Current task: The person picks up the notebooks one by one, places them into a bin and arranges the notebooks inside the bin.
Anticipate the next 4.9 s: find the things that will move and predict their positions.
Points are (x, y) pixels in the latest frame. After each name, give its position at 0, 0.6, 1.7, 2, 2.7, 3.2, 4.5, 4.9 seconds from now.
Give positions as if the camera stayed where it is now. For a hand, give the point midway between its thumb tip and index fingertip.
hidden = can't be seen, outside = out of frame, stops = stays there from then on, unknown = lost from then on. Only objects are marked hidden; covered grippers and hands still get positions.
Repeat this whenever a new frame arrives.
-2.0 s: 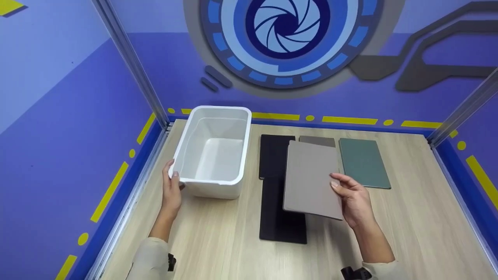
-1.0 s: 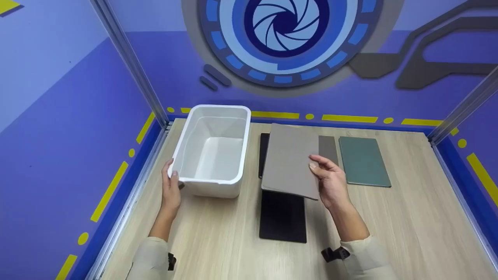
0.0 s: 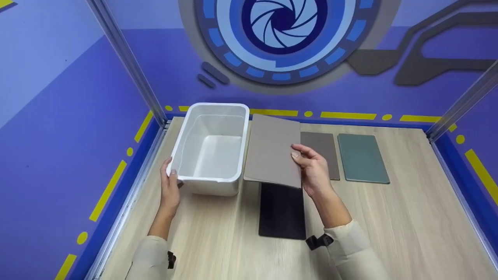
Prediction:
gray-brown notebook: (273, 150) (266, 150) (258, 151) (253, 149) (247, 151) (238, 151) (217, 142) (214, 138)
right hand: (294, 153) (286, 151) (278, 152) (273, 151) (266, 152) (259, 152) (235, 143) (233, 138)

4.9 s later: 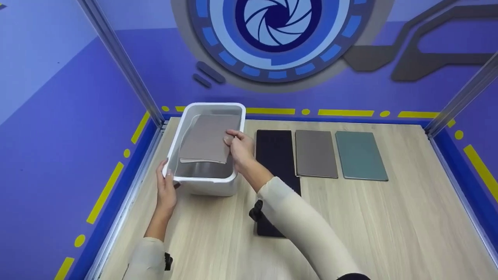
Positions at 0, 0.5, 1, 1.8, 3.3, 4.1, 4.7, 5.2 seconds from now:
gray-brown notebook: (210, 138) (208, 140) (208, 141) (207, 144) (210, 152) (217, 161) stops
right hand: (229, 138) (225, 138) (224, 138) (223, 140) (224, 143) (220, 138) (237, 139) (263, 146)

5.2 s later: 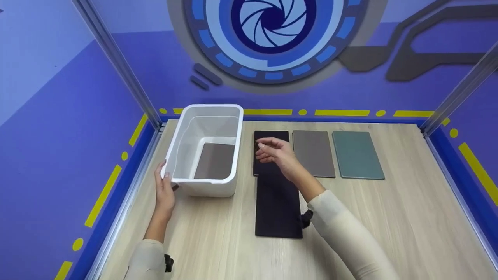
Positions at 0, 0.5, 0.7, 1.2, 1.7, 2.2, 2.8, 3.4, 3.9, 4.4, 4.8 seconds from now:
black notebook: (279, 205) (279, 205) (279, 205) (279, 205) (279, 205) (279, 205) (278, 205) (278, 205) (280, 204) (286, 203) (290, 204)
right hand: (260, 146) (284, 162) (292, 170) (300, 182) (300, 189) (294, 191) (295, 194) (295, 199) (296, 198) (304, 191) (302, 193)

